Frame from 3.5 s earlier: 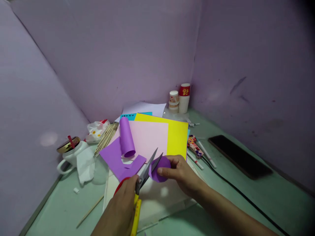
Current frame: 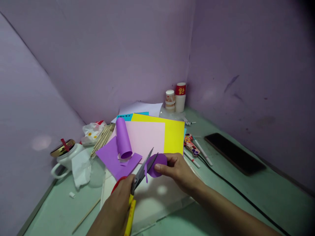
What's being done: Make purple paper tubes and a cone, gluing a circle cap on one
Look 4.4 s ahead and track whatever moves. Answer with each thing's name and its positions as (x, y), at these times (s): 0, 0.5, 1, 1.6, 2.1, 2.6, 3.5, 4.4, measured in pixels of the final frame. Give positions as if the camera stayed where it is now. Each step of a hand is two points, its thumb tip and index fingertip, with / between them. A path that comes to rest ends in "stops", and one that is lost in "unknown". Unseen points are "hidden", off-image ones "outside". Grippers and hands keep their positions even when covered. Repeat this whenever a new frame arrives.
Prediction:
scissors with red and yellow handles: (134, 185) (134, 186) (134, 184) (133, 186) (128, 187) (123, 187) (127, 182) (122, 181)
purple paper circle: (157, 165) (158, 165) (156, 167) (157, 167) (157, 167) (158, 164) (157, 167) (151, 169)
right hand: (152, 168)/(153, 171) (154, 169)/(154, 170) (152, 170)/(153, 173) (153, 171)/(153, 174) (154, 171)/(154, 174) (155, 166)/(154, 166) (153, 168)/(154, 163) (153, 164)/(150, 165)

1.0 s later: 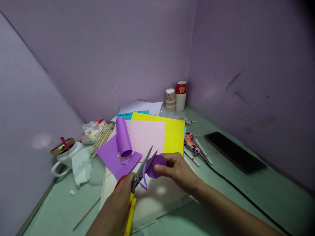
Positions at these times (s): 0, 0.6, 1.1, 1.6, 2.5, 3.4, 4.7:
scissors with red and yellow handles: (135, 182) (134, 185) (129, 185) (123, 185) (127, 181) (123, 179) (131, 180)
right hand: (153, 169)/(153, 172) (153, 170)/(153, 172) (154, 170)/(155, 172) (155, 165)/(154, 164) (154, 166)/(155, 162) (153, 163)/(150, 164) (154, 166)/(154, 163)

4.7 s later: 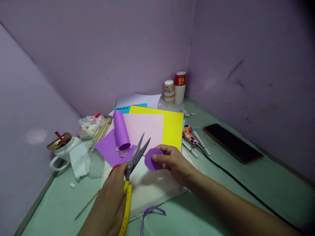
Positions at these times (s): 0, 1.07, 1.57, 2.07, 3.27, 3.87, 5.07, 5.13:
scissors with red and yellow handles: (128, 172) (134, 175) hidden hidden hidden (136, 178) stops
purple paper circle: (155, 159) (154, 158) (156, 155) (156, 154) (160, 156) (158, 160) (158, 153) (159, 153)
left hand: (126, 183)/(132, 164) (136, 184)/(137, 169) unknown
right hand: (150, 158)/(152, 155) (150, 157)/(152, 153) (151, 153)/(152, 154) (152, 154)/(153, 154) (155, 156)/(154, 155) (153, 163)/(151, 163) (151, 158)/(151, 155) (151, 157)/(151, 155)

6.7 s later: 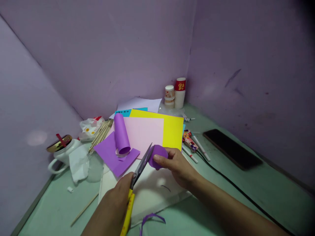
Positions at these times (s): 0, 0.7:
left hand: (137, 188)/(134, 175) (129, 188)/(138, 176)
right hand: (152, 159)/(152, 161) (149, 164)/(152, 168)

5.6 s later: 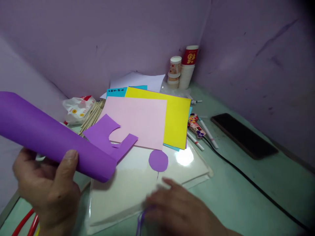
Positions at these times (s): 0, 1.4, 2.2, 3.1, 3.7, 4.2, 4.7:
purple paper circle: (158, 161) (158, 161) hidden (140, 174) (135, 176) (138, 175) (141, 174)
tapered purple paper tube: (54, 138) hidden (130, 143) (154, 141) (157, 134) (144, 134) (85, 150)
right hand: (155, 225)/(142, 217) (160, 170)/(152, 161) (127, 195)/(122, 150) (132, 180)/(135, 156) (128, 184)/(129, 167) (129, 181)/(127, 162) (127, 200)/(127, 146)

